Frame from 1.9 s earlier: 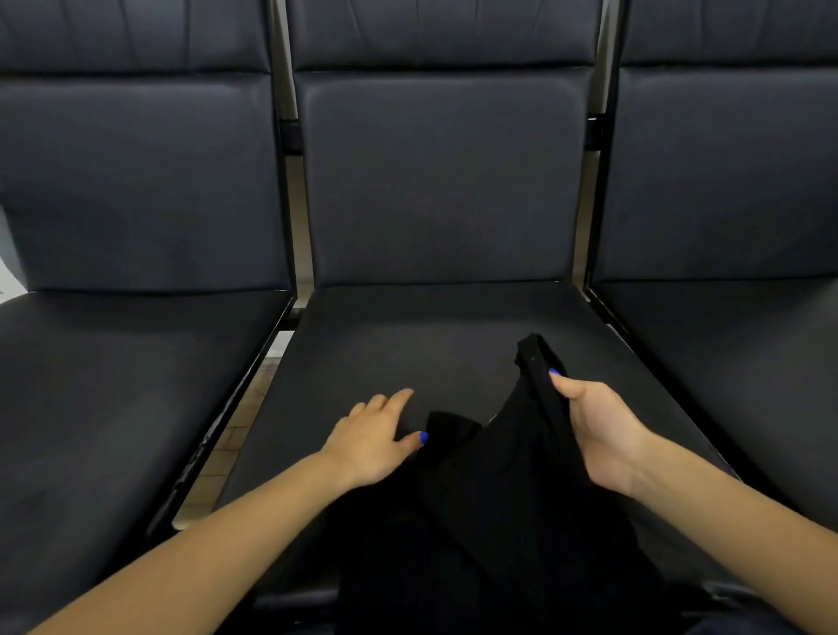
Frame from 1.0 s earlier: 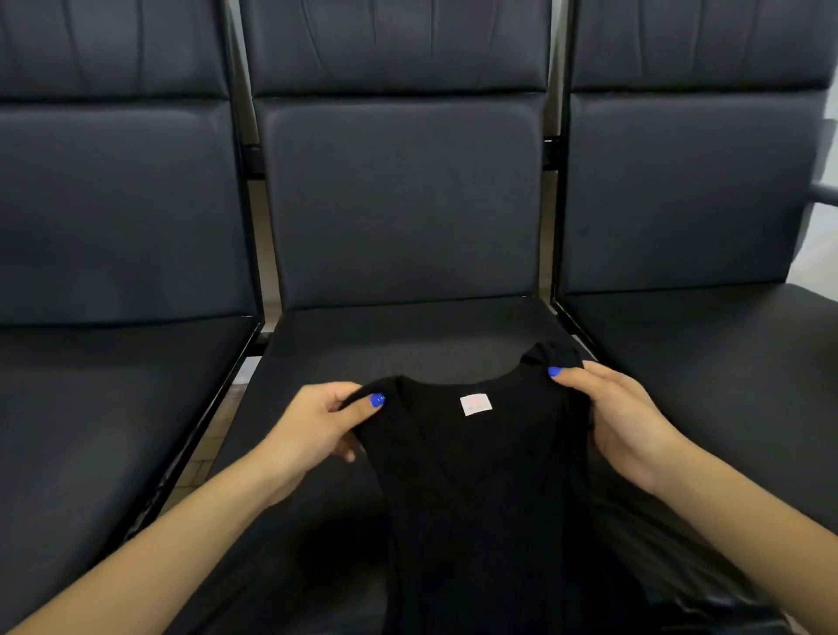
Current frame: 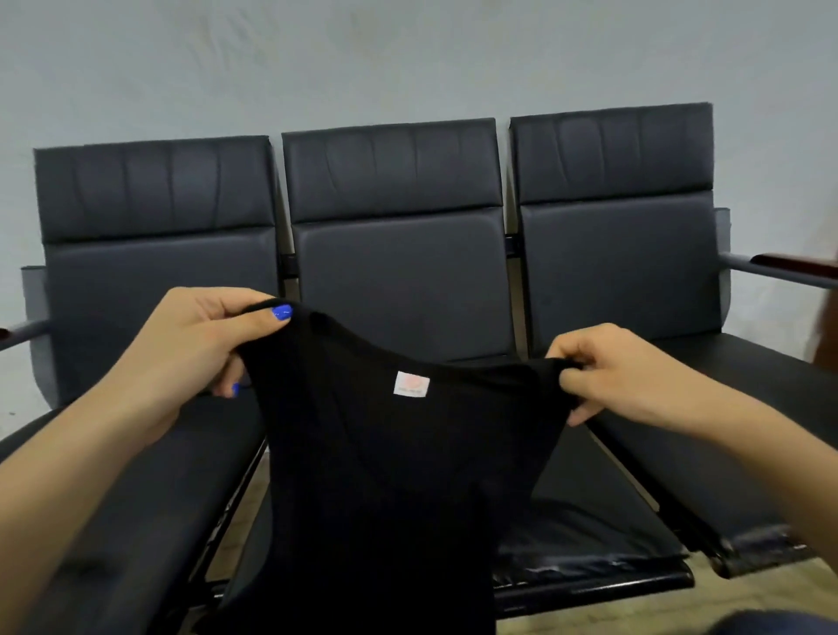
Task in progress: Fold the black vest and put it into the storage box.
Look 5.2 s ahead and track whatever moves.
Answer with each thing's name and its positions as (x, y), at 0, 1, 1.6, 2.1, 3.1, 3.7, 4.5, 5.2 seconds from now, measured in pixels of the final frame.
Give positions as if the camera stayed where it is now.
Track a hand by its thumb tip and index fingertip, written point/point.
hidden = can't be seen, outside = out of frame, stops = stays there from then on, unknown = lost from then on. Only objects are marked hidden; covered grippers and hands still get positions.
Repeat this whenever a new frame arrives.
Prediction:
black vest: (390, 498) (433, 455) (421, 408) (418, 441) (438, 524) (436, 539) (442, 542) (440, 562)
left hand: (289, 305)/(311, 313) (326, 308)/(329, 314) (355, 317)/(357, 315) (367, 365)/(361, 344) (366, 534)/(340, 551) (335, 509)/(358, 514) (266, 537)/(271, 524) (300, 481)/(308, 466)
right hand: (552, 381)/(540, 395) (516, 313)/(520, 312) (461, 305)/(460, 303) (445, 359)/(450, 340) (477, 518)/(516, 513) (535, 465)/(528, 485) (594, 459)/(604, 504) (530, 462)/(519, 449)

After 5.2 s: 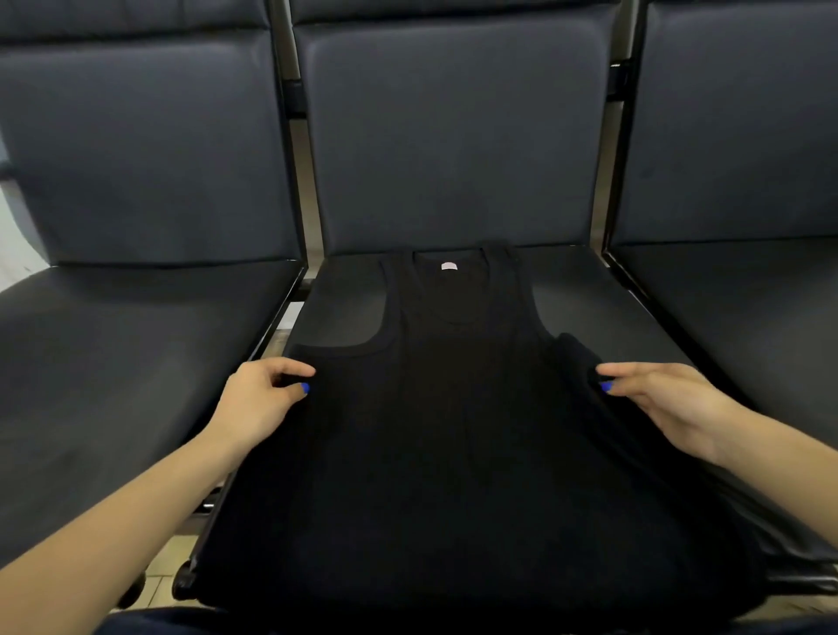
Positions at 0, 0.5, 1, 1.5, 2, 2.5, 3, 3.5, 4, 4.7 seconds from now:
black vest: (461, 452) (464, 453) (456, 437) (456, 437) (456, 437) (456, 437) (443, 427) (457, 387) (464, 433) (453, 484)
left hand: (305, 385)/(315, 368) (275, 387)/(280, 360) (438, 456)/(425, 409) (347, 409)/(339, 367) (364, 350)/(349, 311) (382, 266)/(372, 246) (403, 243)/(388, 243) (405, 155)/(404, 157) (375, 200)/(375, 202) (363, 360)/(348, 375)
right hand: (607, 393)/(591, 374) (656, 366)/(645, 339) (612, 511)/(586, 461) outside/(790, 427) (633, 420)/(590, 338) (517, 270)/(516, 252) (501, 252)/(508, 246) (557, 165)/(549, 164) (670, 235)/(650, 229) (533, 506)/(513, 491)

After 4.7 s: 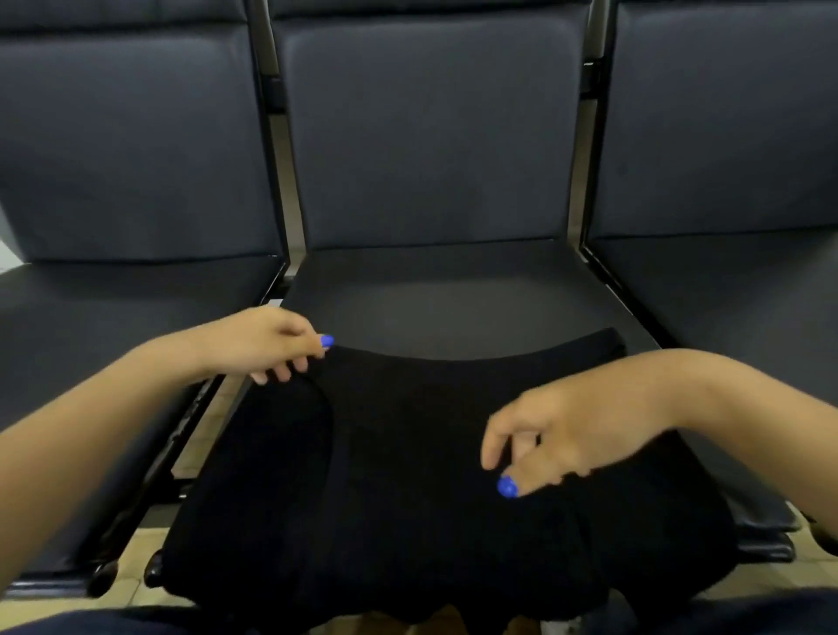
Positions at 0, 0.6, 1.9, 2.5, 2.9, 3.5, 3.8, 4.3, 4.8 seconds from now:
black vest: (439, 478) (451, 467) (459, 394) (437, 377) (436, 401) (450, 413) (454, 413) stops
left hand: (339, 348)/(325, 363) (297, 341)/(298, 330) (234, 223)/(216, 226) (255, 214)/(249, 214) (254, 355)/(242, 357) (245, 386)/(246, 388) (253, 376)/(250, 369) (263, 462)/(292, 409) (198, 439)/(213, 396)
right hand: (500, 481)/(484, 470) (567, 350)/(563, 320) (681, 245)/(656, 234) (654, 260)/(635, 243) (643, 374)/(620, 374) (687, 354)/(649, 345) (684, 351)/(656, 351) (678, 398)/(646, 376) (700, 394)/(656, 380)

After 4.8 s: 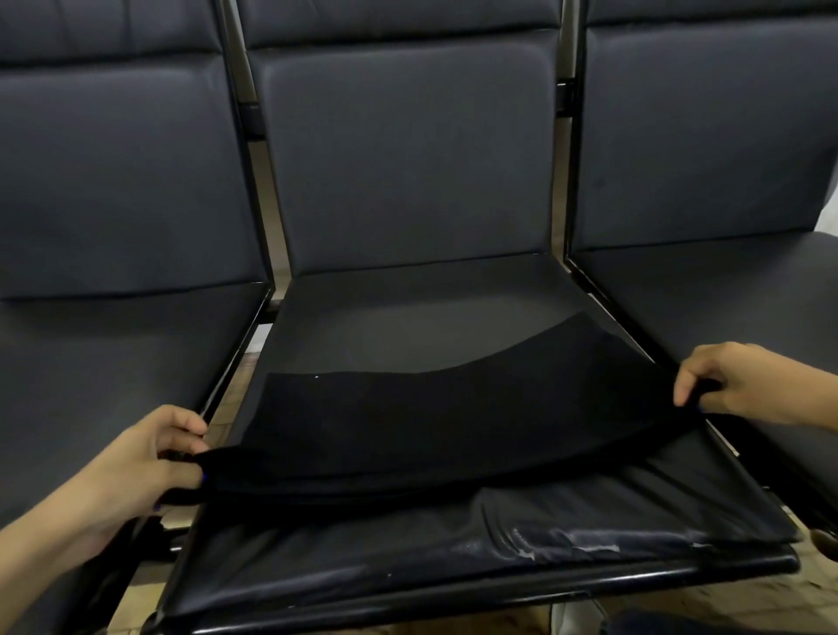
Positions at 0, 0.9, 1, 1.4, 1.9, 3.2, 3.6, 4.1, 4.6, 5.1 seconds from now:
black vest: (452, 429) (482, 421) (489, 414) (482, 415) (435, 418) (370, 435) (374, 441) (440, 456) (427, 442) (423, 447)
left hand: (189, 486)/(203, 440) (472, 487)/(485, 435) (484, 490)/(497, 432) (480, 483)/(489, 436) (330, 351)/(359, 374) (312, 404)/(288, 426) (353, 428)/(331, 410) (394, 461)/(395, 468) (346, 461)/(376, 397) (348, 471)/(359, 421)
right hand: (693, 405)/(652, 396) (664, 400)/(691, 403) (679, 382)/(692, 384) (662, 383)/(679, 388) (545, 273)/(526, 272) (357, 471)/(344, 432) (372, 487)/(353, 449) (468, 408)/(456, 400) (510, 428)/(509, 425) (498, 404)/(497, 422)

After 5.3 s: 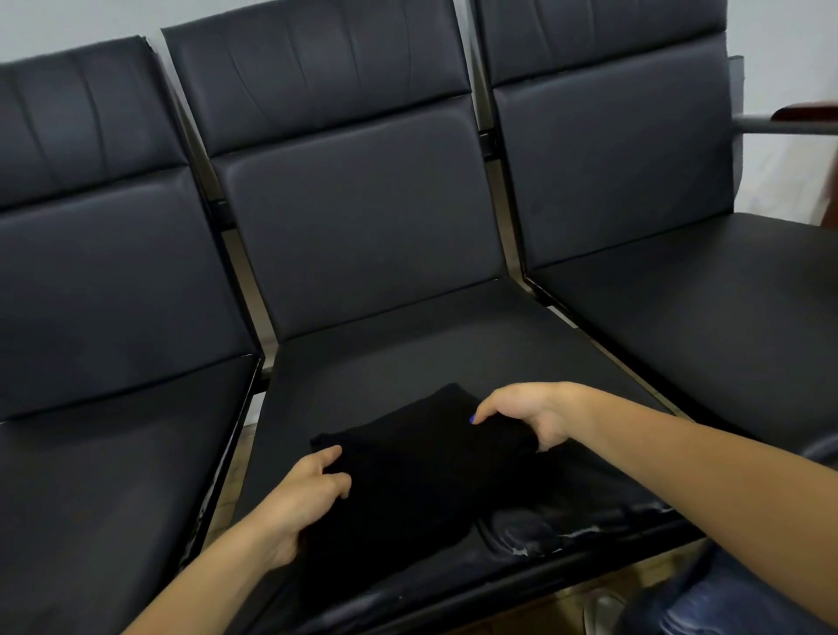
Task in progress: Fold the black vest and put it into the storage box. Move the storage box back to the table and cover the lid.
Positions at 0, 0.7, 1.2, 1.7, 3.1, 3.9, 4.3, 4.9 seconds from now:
black vest: (412, 478) outside outside outside outside outside hidden (626, 159)
left hand: (345, 498)/(347, 448) (811, 430)/(770, 316) outside outside outside outside outside (537, 130)/(452, 181)
right hand: (474, 429)/(472, 437) outside outside outside unknown

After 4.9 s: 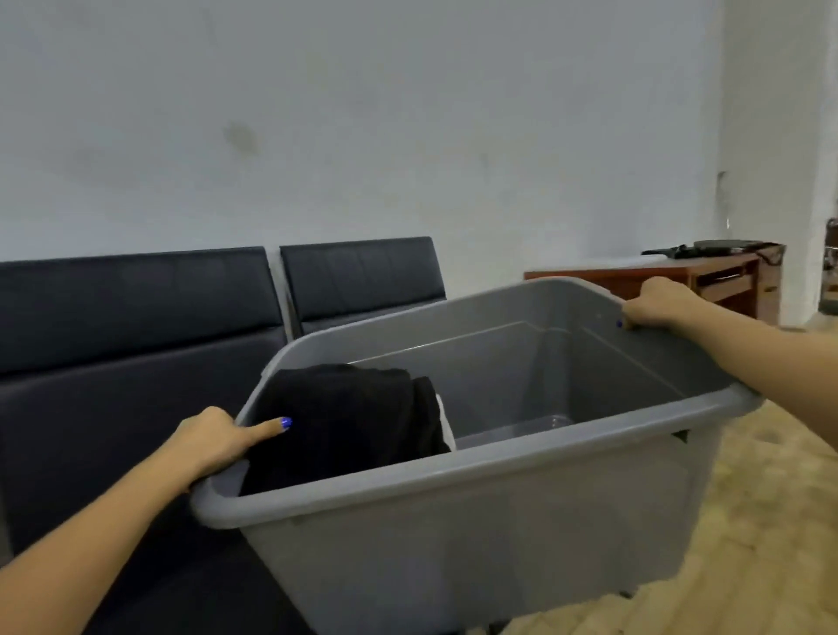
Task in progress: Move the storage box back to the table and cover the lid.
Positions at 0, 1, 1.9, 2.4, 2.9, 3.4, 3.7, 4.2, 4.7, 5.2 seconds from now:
black vest: (343, 426) (295, 431) (512, 220) (704, 182) (762, 170) (769, 157) (737, 185) (721, 222) (714, 235) (692, 235)
gray plastic storage box: (484, 445) (406, 346) (705, 84) outside outside outside (797, 147) (752, 185) (720, 192) (689, 194)
left hand: (289, 414)/(230, 451) (253, 415)/(198, 447) (461, 196)/(411, 211) (628, 187)/(581, 184) (713, 168)/(677, 184) (739, 134)/(716, 140) (714, 150)/(712, 148) (702, 190)/(696, 187) (687, 191)/(687, 195) (636, 183)/(623, 191)
right hand: (624, 327)/(640, 327) (485, 290)/(485, 289) outside outside outside outside (808, 149)/(819, 156) (758, 200)/(764, 204) (665, 193)/(656, 200) (645, 216)/(634, 224)

